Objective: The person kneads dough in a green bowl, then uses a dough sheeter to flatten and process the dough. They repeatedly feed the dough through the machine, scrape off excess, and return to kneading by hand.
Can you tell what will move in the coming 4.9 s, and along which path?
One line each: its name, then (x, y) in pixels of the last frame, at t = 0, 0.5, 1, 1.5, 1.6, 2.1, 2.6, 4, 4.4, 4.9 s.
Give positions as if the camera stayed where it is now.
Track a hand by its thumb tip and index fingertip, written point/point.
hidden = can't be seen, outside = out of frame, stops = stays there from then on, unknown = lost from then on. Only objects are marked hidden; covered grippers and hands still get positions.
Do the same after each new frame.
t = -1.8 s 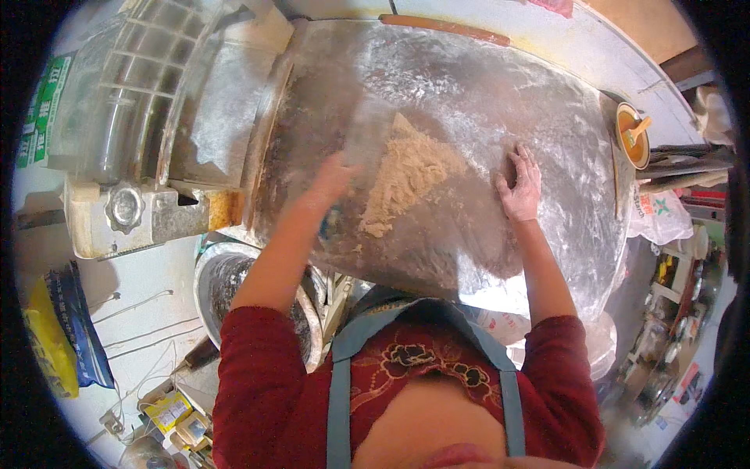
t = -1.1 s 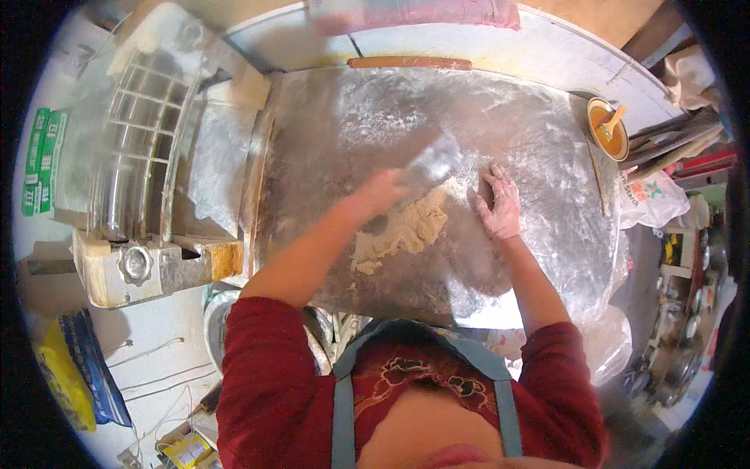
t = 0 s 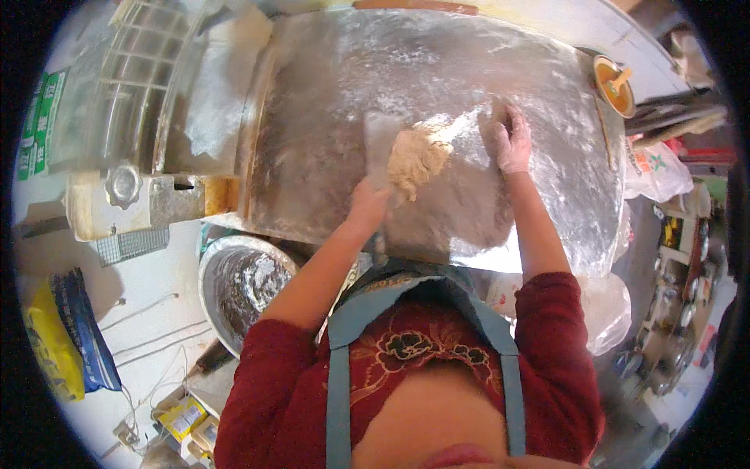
cleaver with blue handle: (381, 158) (460, 122) (559, 187) (464, 152) (459, 162) (455, 206) (515, 349) (544, 366) (548, 233) (564, 121)
pile of dough scraps: (416, 159) (449, 141) (449, 141) (442, 150) (443, 148) (477, 180) (553, 364) hidden hidden hidden
left hand: (390, 191)/(387, 186) (449, 183)/(451, 153) (411, 150)/(401, 126) (434, 152)/(426, 128) (432, 149)/(425, 128) (471, 157)/(469, 137) (552, 337)/(558, 323) (499, 293)/(503, 291) (384, 169)/(381, 150) (385, 188)/(382, 164)
right hand: (498, 126)/(508, 105) (466, 207)/(482, 175) (548, 207)/(546, 205) (468, 189)/(473, 178) (454, 197)/(459, 188) (447, 211)/(448, 208) (510, 349)/(513, 341) (517, 373)/(520, 367) (525, 259)/(528, 253) (555, 138)/(555, 136)

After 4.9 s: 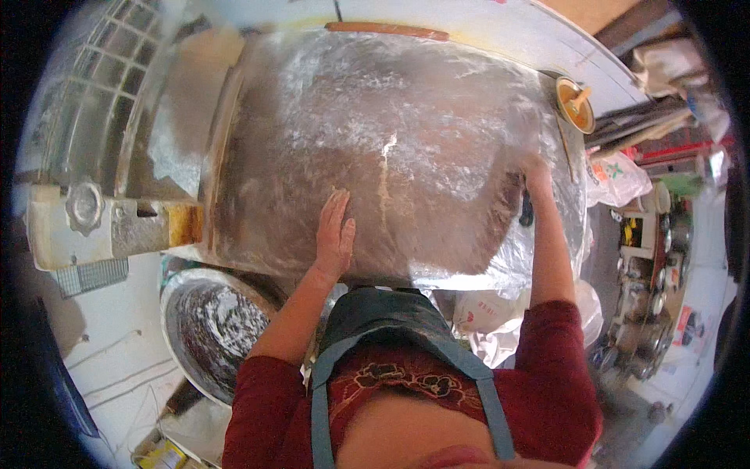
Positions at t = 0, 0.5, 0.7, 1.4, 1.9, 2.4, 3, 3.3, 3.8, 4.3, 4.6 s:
cleaver with blue handle: (521, 141) (386, 174) (418, 224) (387, 278) (450, 179) (450, 179) hidden hidden hidden hidden hidden
small bunch of dough crumbs: (384, 182) (397, 200) (419, 249) (366, 292) (358, 305) (452, 342) hidden hidden hidden hidden hidden
large lump of dough: (463, 376) (463, 376) (463, 376) (463, 376) (463, 376) (463, 376) (463, 376) (463, 376) (463, 376) (451, 366) (465, 375)
left hand: (349, 221)/(345, 197) (328, 230)/(334, 219) (363, 288)/(370, 294) (378, 288)/(389, 283) (370, 307)/(373, 308) (463, 330)/(463, 340) (497, 398)/(486, 398) (491, 416)/(486, 418) (463, 407)/(462, 403) (458, 384)/(453, 382) (462, 385)/(458, 384)
right hand: (513, 158)/(513, 156) (415, 182)/(405, 163) (459, 221)/(453, 206) (418, 299)/(422, 283) (451, 270)/(455, 251) (437, 369)/(440, 363) (470, 433)/(473, 428) (487, 411)/(487, 406) (454, 396)/(450, 391) (445, 368)/(439, 371) (465, 379)/(462, 382)

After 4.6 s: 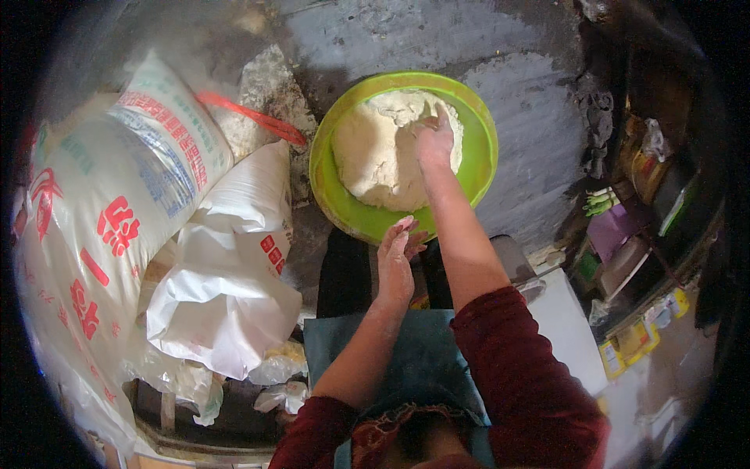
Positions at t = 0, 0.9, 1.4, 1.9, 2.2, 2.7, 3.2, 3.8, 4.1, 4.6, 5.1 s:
left hand: (404, 230)/(410, 217) (396, 222)/(396, 212) (402, 223)/(403, 211) (406, 222)/(412, 212) (419, 227)/(423, 217) (426, 225)/(432, 215) (422, 224)/(427, 217) (368, 139)/(350, 116) (383, 132)/(374, 121) (395, 162)/(393, 158) (392, 128)/(389, 104)
right hand: (416, 131)/(434, 110) (433, 150)/(429, 136) (448, 143)/(452, 123) (378, 118)/(384, 104) (401, 132)/(421, 111) (423, 144)/(434, 129) (409, 113)/(407, 100) (405, 126)/(392, 95) (413, 128)/(404, 112) (414, 155)/(416, 156) (439, 130)/(428, 95)

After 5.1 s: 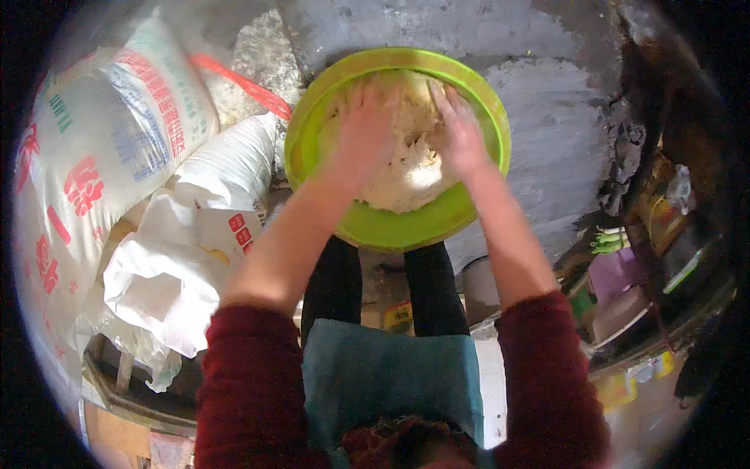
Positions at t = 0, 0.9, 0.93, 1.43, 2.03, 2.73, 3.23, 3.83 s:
left hand: (387, 121)/(388, 92) (389, 168)/(387, 161) (388, 172)/(387, 160) (345, 149)/(331, 117) (379, 188)/(382, 176) (374, 185)/(373, 176) (372, 146)/(362, 135) (378, 111)/(368, 106)
right hand: (444, 132)/(437, 89) (408, 172)/(411, 167) (409, 175)/(412, 167) (356, 124)/(350, 99) (399, 181)/(401, 179) (412, 185)/(432, 180) (430, 145)/(442, 130) (412, 113)/(419, 101)

